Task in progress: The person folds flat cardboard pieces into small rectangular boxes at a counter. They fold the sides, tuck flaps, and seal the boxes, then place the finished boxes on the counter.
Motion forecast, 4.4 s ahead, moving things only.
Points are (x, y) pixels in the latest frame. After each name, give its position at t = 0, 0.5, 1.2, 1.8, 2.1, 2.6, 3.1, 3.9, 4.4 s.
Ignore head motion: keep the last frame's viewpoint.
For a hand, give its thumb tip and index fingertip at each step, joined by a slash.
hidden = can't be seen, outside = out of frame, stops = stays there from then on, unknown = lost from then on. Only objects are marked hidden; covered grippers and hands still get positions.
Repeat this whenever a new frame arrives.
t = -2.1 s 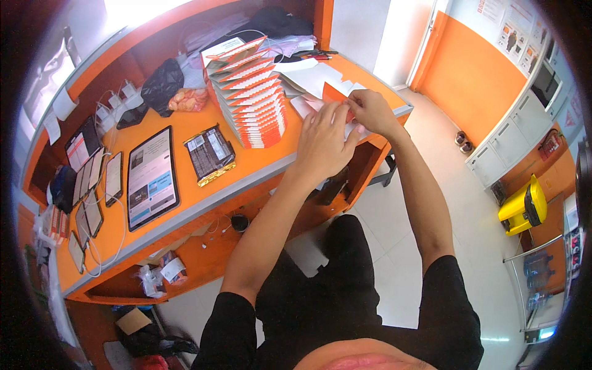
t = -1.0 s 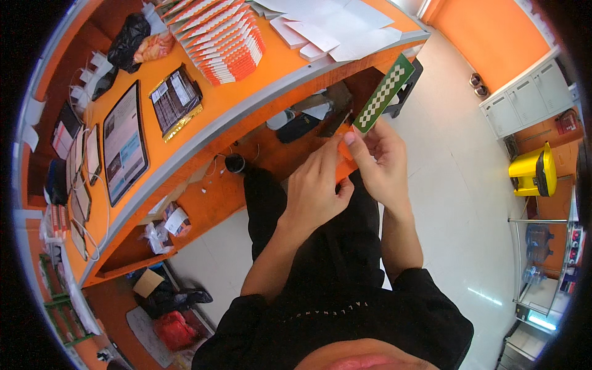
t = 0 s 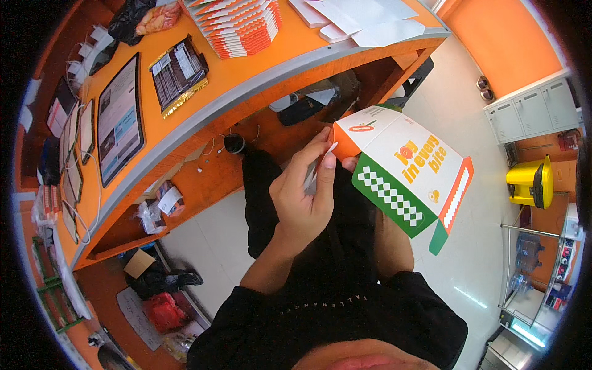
printed cardboard food box: (393, 162) (389, 164) (381, 165) (387, 152) (366, 128) (349, 162) (309, 152) (360, 196) (302, 162)
left hand: (329, 158)/(326, 143) (331, 165)/(327, 155) (327, 171)/(320, 152) (331, 182)/(338, 165) (328, 173)/(311, 135) (306, 172)/(313, 149) (286, 170)/(286, 146) (326, 186)/(314, 171) (278, 163)/(282, 160)
right hand: (353, 143)/(365, 116) (349, 136)/(359, 112) (345, 173)/(354, 144) (344, 183)/(349, 157) (341, 171)/(341, 154) (318, 180)/(315, 164) (354, 165)/(366, 139) (341, 157)/(349, 139) (338, 139)/(344, 128)

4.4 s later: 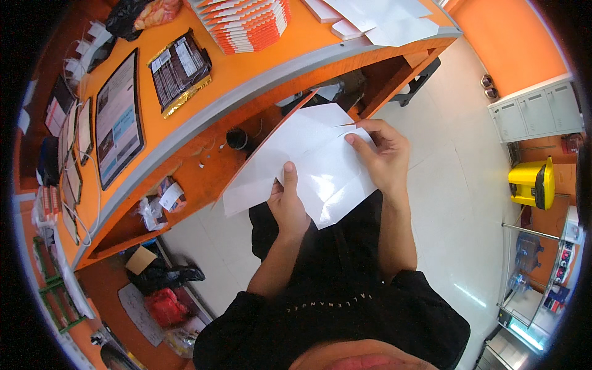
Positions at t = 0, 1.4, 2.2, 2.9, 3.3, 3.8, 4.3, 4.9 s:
printed cardboard food box: (310, 162) (304, 167) (311, 171) (316, 176) (291, 167) (284, 189) (282, 193) (288, 175)
left hand: (285, 162)/(288, 158) (284, 161)/(289, 154) (292, 160)/(294, 160) (320, 169)/(316, 161) (315, 163)/(305, 153) (309, 184)/(292, 155) (314, 183)/(300, 158) (312, 177)/(311, 163)
right hand: (348, 139)/(354, 128) (345, 143)/(335, 135) (339, 157)/(343, 155) (339, 169)/(339, 161) (344, 170)/(347, 160) (341, 181)/(338, 173) (340, 187)/(339, 180) (332, 186)/(334, 175)

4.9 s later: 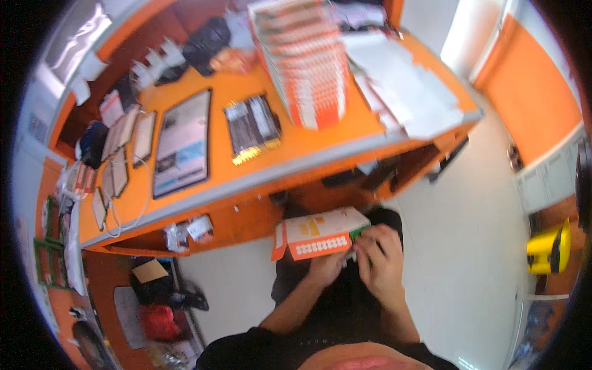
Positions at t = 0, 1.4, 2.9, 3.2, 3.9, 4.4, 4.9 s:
printed cardboard food box: (322, 235) (308, 269) (378, 279) (380, 274) (400, 278) (408, 286) (408, 284)
left hand: (342, 240)/(342, 228) (321, 227)/(327, 210) (394, 224)/(403, 211) (400, 224)/(397, 221) (420, 232)/(414, 226) (430, 240)/(424, 232) (436, 239)/(431, 231)
right hand: (358, 249)/(361, 240) (342, 228)/(339, 213) (400, 238)/(402, 230) (404, 244)/(410, 238) (424, 254)/(427, 247) (437, 257)/(440, 252) (438, 265)/(443, 259)

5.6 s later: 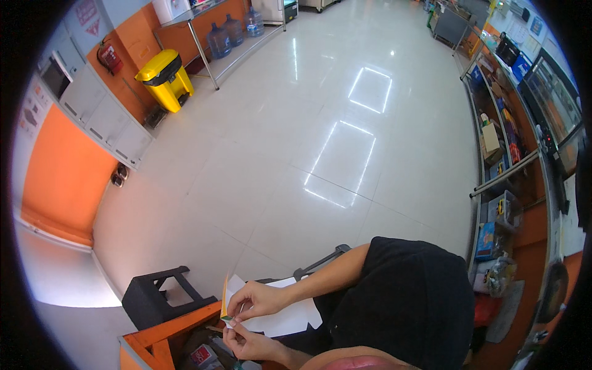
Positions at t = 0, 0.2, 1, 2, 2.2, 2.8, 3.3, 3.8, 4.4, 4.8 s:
printed cardboard food box: (271, 314) (272, 315) (271, 318) (277, 328) (280, 326) (243, 316) (199, 154) (215, 96) (241, 23) (273, 15)
left hand: (228, 322)/(233, 323) (226, 322)/(226, 323) (225, 323)/(224, 324) (238, 340)/(241, 342) (248, 340)/(248, 340) (244, 336)/(233, 339) (173, 174)/(161, 164) (196, 104)/(191, 91) (234, 27)/(232, 15) (286, 11)/(287, 8)
right hand: (239, 322)/(232, 318) (240, 323)/(233, 319) (240, 322)/(232, 321) (247, 337)/(241, 337) (254, 337)/(245, 336) (251, 332)/(237, 328) (175, 176)/(176, 164) (190, 93)/(192, 79) (259, 12)/(258, 1) (288, 14)/(289, 6)

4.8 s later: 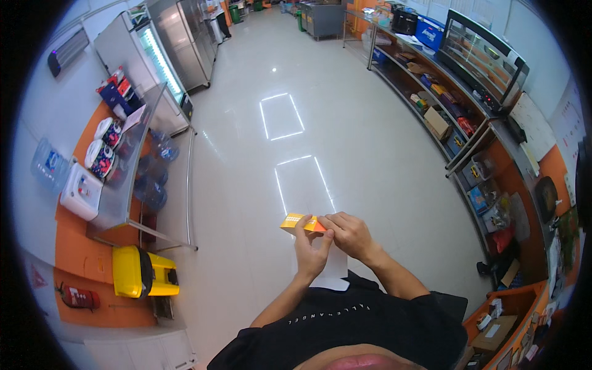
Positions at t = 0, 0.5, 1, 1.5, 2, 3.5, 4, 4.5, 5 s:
printed cardboard food box: (314, 239) (344, 218) (364, 286) (409, 349) (437, 365) hidden hidden hidden hidden
left hand: (330, 230)/(309, 212) (332, 212)/(336, 202) (371, 272)/(385, 262) (420, 338)/(431, 336) (441, 365)/(448, 362) unknown
right hand: (329, 228)/(323, 218) (347, 229)/(343, 214) (374, 295)/(376, 291) (415, 354)/(421, 356) outside unknown

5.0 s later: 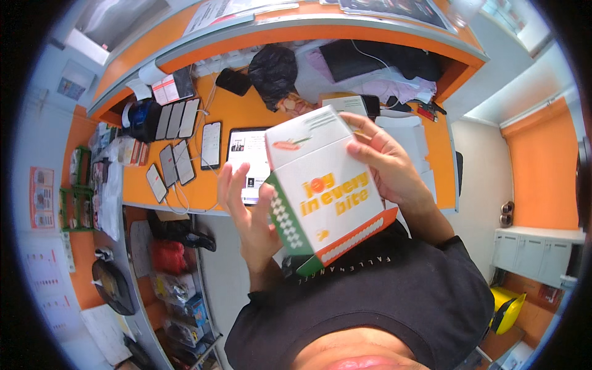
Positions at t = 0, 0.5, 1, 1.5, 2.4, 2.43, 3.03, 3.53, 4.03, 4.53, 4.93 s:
printed cardboard food box: (328, 190) (302, 167) (322, 171) (336, 175) (345, 160) (346, 160) (348, 162) (348, 159) (355, 151) (360, 170) (337, 178)
left hand: (283, 187)/(262, 170) (269, 158)/(268, 148) (273, 171)/(285, 140) (305, 169)/(307, 143) (320, 199)/(308, 146) (316, 199)/(306, 150) (308, 174)/(302, 162) (306, 168)/(304, 157) (322, 165)/(320, 140) (344, 188)/(345, 176) (336, 214)/(321, 159)
right hand: (352, 143)/(335, 116) (356, 153)/(316, 130) (339, 136)/(337, 153) (310, 165)/(311, 148) (324, 164)/(336, 139) (325, 165)/(335, 141) (325, 172)/(323, 158) (326, 168)/(324, 156) (333, 159)/(332, 151) (354, 176)/(353, 158) (333, 208)/(327, 193)

